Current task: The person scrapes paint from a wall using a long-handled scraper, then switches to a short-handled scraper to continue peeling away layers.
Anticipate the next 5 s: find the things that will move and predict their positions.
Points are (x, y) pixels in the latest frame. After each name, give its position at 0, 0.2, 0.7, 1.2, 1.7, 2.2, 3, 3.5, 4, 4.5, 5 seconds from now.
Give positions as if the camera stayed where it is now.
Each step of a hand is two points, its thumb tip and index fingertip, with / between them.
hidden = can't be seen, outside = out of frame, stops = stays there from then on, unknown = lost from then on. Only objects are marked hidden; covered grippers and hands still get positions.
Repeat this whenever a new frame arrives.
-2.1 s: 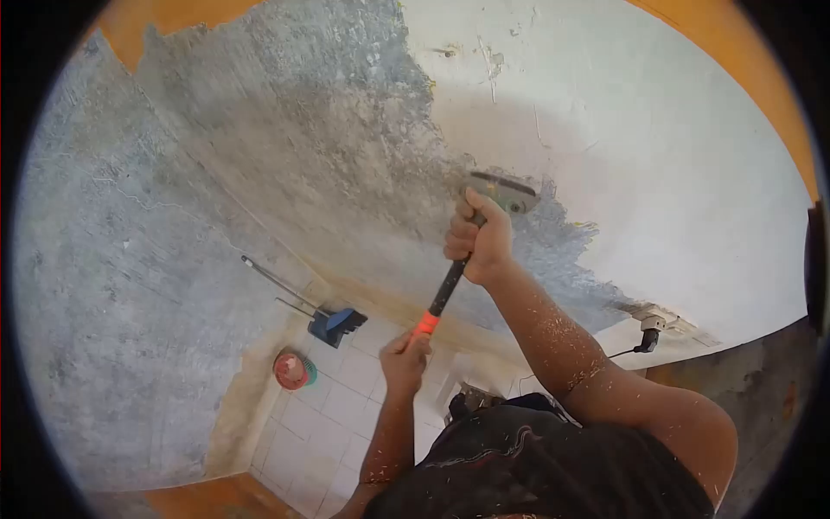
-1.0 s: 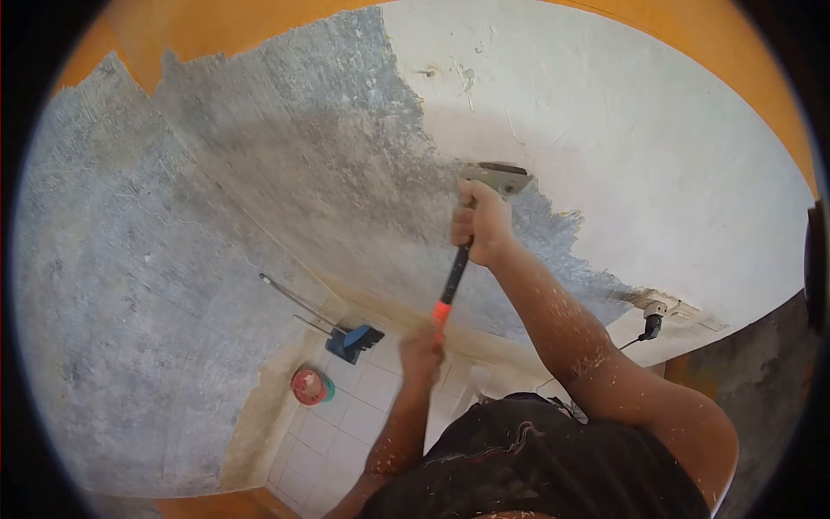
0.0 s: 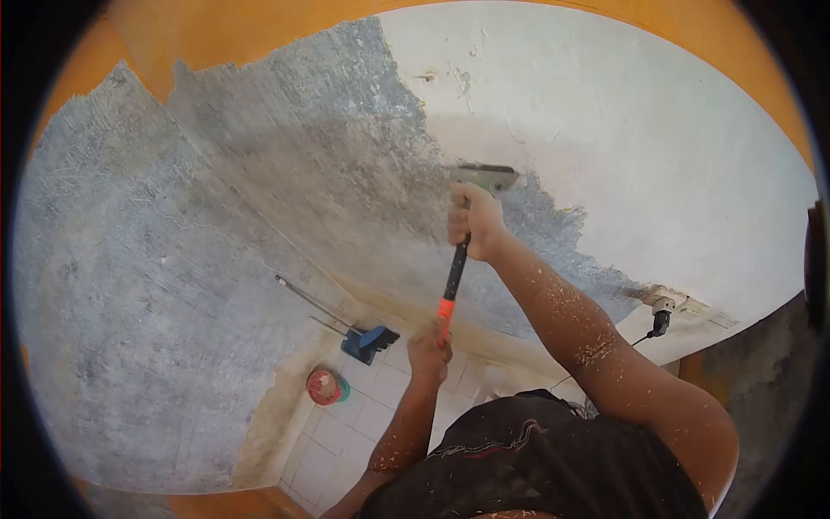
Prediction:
long-handled scraper with black and orange handle: (460, 256) (476, 271) (459, 256) (475, 267) (465, 254) (483, 269) (484, 257) (478, 255) (492, 267) (482, 253) (485, 255)
left hand: (437, 321)/(443, 335) (451, 329)/(454, 344) (428, 321)/(435, 329) (446, 329)/(453, 337) (440, 321)/(440, 330) (451, 326)/(454, 338) (445, 319)/(450, 324) (439, 316)/(443, 324) (462, 329)/(464, 333) (442, 309)/(444, 321) (441, 315)/(443, 317)
right hand: (455, 190)/(469, 206) (467, 198)/(481, 216) (467, 189)/(480, 208) (471, 194)/(483, 211) (472, 185)/(484, 202) (489, 198)/(503, 217) (491, 186)/(505, 205) (491, 185)/(504, 205) (498, 196)/(511, 212) (493, 184)/(506, 202) (499, 187)/(510, 206)

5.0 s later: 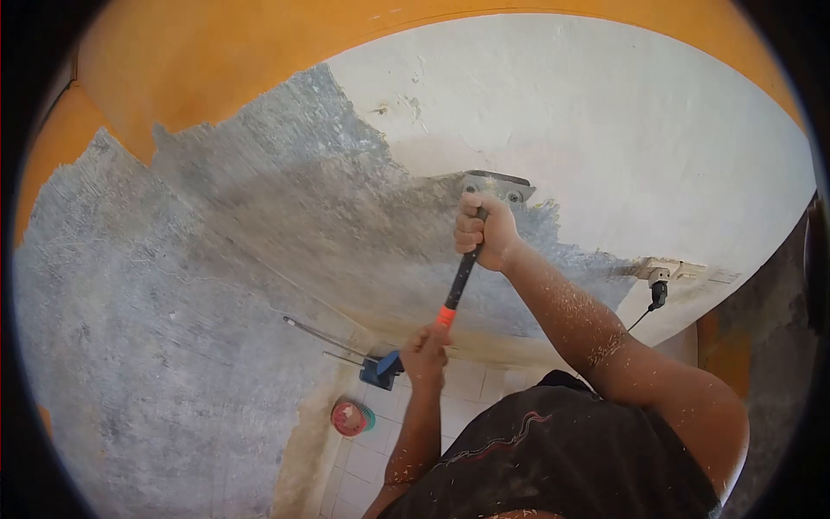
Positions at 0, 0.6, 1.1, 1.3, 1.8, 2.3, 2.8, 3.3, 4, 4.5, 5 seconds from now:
long-handled scraper with black and orange handle: (467, 263) (480, 299) (455, 299) (451, 271) (462, 294) (454, 275) (445, 268) (470, 272) (481, 265) (466, 239) (473, 265)
left hand: (438, 327)/(441, 328) (458, 354)/(469, 358) (449, 361)/(446, 366) (423, 336)/(442, 353) (440, 348)/(458, 361) (454, 353)/(440, 356) (429, 333)/(446, 344) (463, 350)/(473, 345) (494, 322)/(511, 335) (495, 308)/(509, 328) (496, 321)/(505, 339)
right hand: (466, 197)/(481, 213) (472, 242)/(486, 259) (438, 235)/(463, 247) (438, 211)/(460, 225) (442, 229)/(466, 241) (434, 215)/(457, 227) (431, 211)/(454, 222) (457, 230)/(459, 234) (446, 191)/(456, 216) (424, 165)/(449, 195) (427, 192)/(453, 218)

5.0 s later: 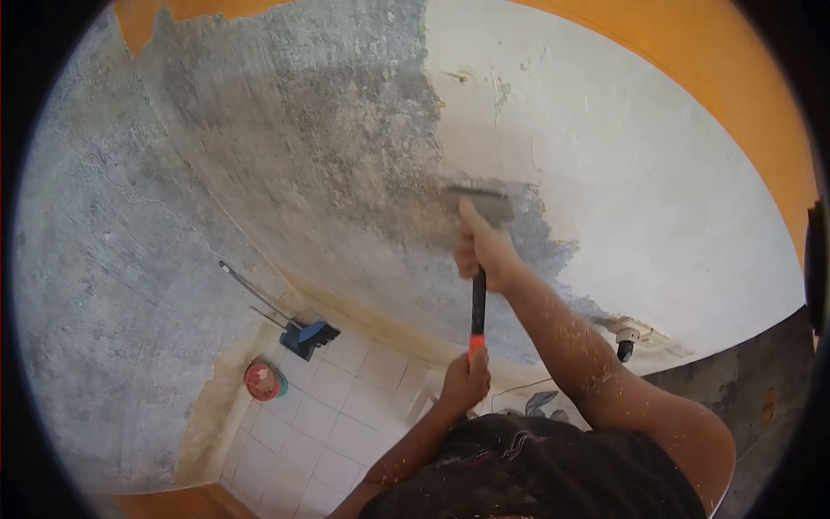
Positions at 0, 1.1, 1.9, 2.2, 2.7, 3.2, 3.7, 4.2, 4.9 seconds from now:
long-handled scraper with black and orange handle: (480, 283) (461, 277) (461, 270) (464, 286) (435, 255) (428, 252) (440, 275) (460, 272) (427, 254)
left hand: (480, 344)/(484, 364) (461, 343)/(463, 365) (453, 345)/(452, 368) (455, 346)/(455, 370) (443, 329)/(443, 355) (421, 321)/(423, 354) (435, 333)/(439, 365) (450, 332)/(458, 366) (428, 316)/(442, 350)
right hand: (462, 189)/(479, 227) (446, 192)/(463, 228) (449, 189)/(471, 223) (447, 199)/(469, 233) (422, 178)/(448, 209) (418, 171)/(438, 202) (428, 192)/(441, 217) (439, 193)/(454, 214) (402, 173)/(414, 196)

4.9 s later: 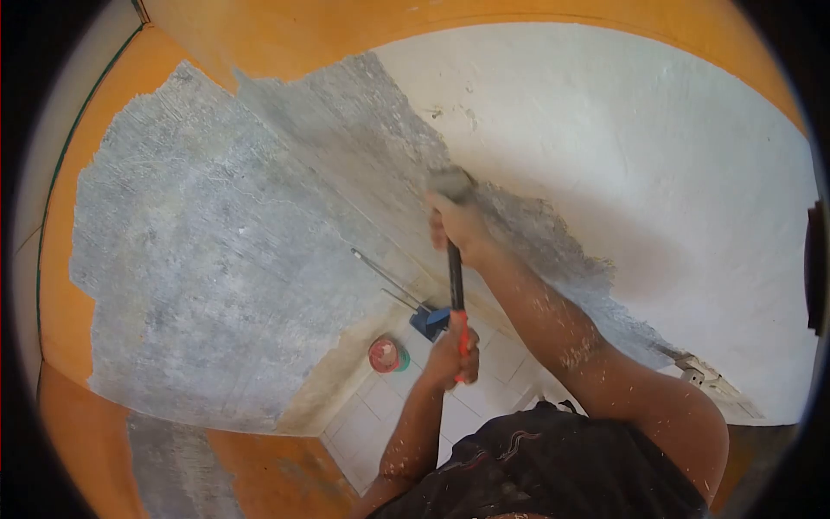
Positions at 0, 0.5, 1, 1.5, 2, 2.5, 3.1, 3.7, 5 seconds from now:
long-handled scraper with black and orange handle: (455, 265) (467, 307) (451, 266) (451, 274) (436, 253) (431, 254) (444, 258) (456, 272) (433, 254)
left hand: (455, 318)/(468, 350) (432, 376)/(460, 365) (431, 330)/(445, 324) (432, 330)/(441, 325) (420, 317)/(429, 319) (412, 318)/(422, 320) (430, 324)/(441, 325) (441, 333)/(456, 337) (419, 322)/(435, 326)
right hand: (430, 196)/(442, 215) (457, 248)/(465, 265) (439, 197)/(456, 220) (438, 204)/(459, 224) (427, 187)/(448, 210) (421, 192)/(441, 210) (431, 195)/(453, 212) (435, 205)/(455, 220) (421, 191)/(444, 206)

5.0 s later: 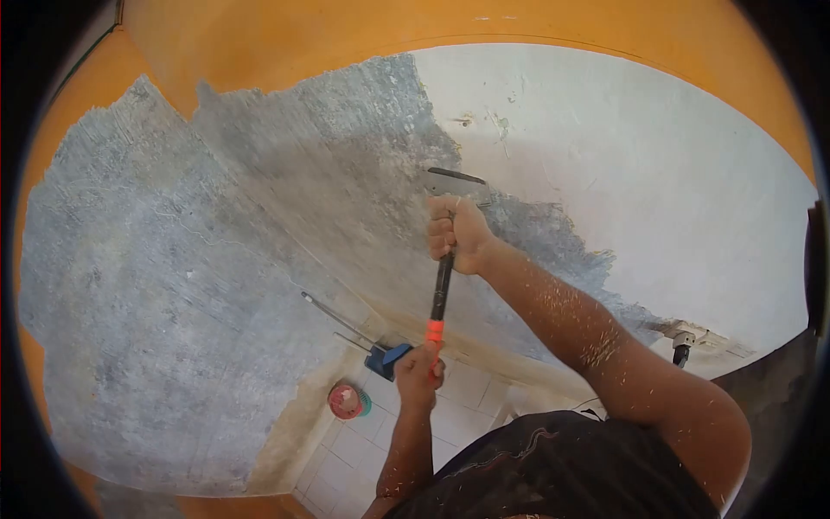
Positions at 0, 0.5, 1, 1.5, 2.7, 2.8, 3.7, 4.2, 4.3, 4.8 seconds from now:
long-handled scraper with black and orange handle: (445, 270) (462, 284) (456, 273) (463, 280) (486, 284) (468, 275) (488, 285) (508, 302) (515, 305) (505, 286)
left hand: (432, 346)/(446, 347) (448, 350)/(462, 351) (444, 342)/(456, 345) (451, 351)/(462, 353) (467, 357)/(481, 362) (448, 345)/(461, 349) (469, 353)/(479, 361) (493, 364)/(504, 372) (499, 366)/(511, 374) (487, 358)/(499, 366)
right hand: (432, 204)/(457, 219) (437, 215)/(461, 228) (433, 207)/(459, 222) (451, 220)/(475, 235) (471, 221)/(496, 238) (463, 204)/(488, 224) (484, 218)/(507, 238) (498, 233)/(519, 253) (498, 238)/(522, 255) (497, 219)/(522, 238)

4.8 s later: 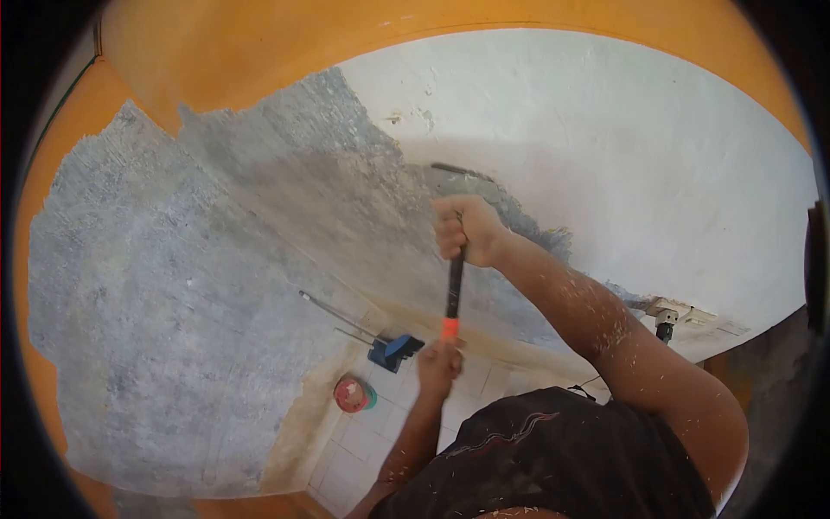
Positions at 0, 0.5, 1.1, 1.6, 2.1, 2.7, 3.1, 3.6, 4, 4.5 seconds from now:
long-handled scraper with black and orange handle: (456, 270) (456, 274) (480, 289) (464, 269) (448, 234) (441, 264) (480, 292) (475, 286) (468, 253) (458, 235)
left hand: (449, 341)/(463, 349) (445, 341)/(458, 350) (467, 350)/(479, 358) (457, 343)/(470, 349) (443, 326)/(457, 333) (425, 343)/(436, 349) (468, 354)/(478, 360) (473, 345)/(484, 350) (466, 328)/(479, 331) (457, 315)/(470, 320)
right hand: (439, 207)/(465, 222) (444, 208)/(470, 226) (455, 222)/(482, 236) (446, 204)/(475, 220) (425, 164)/(460, 183) (431, 192)/(457, 207) (463, 225)/(485, 240) (444, 218)/(474, 230) (434, 174)/(468, 192) (428, 153)/(460, 173)

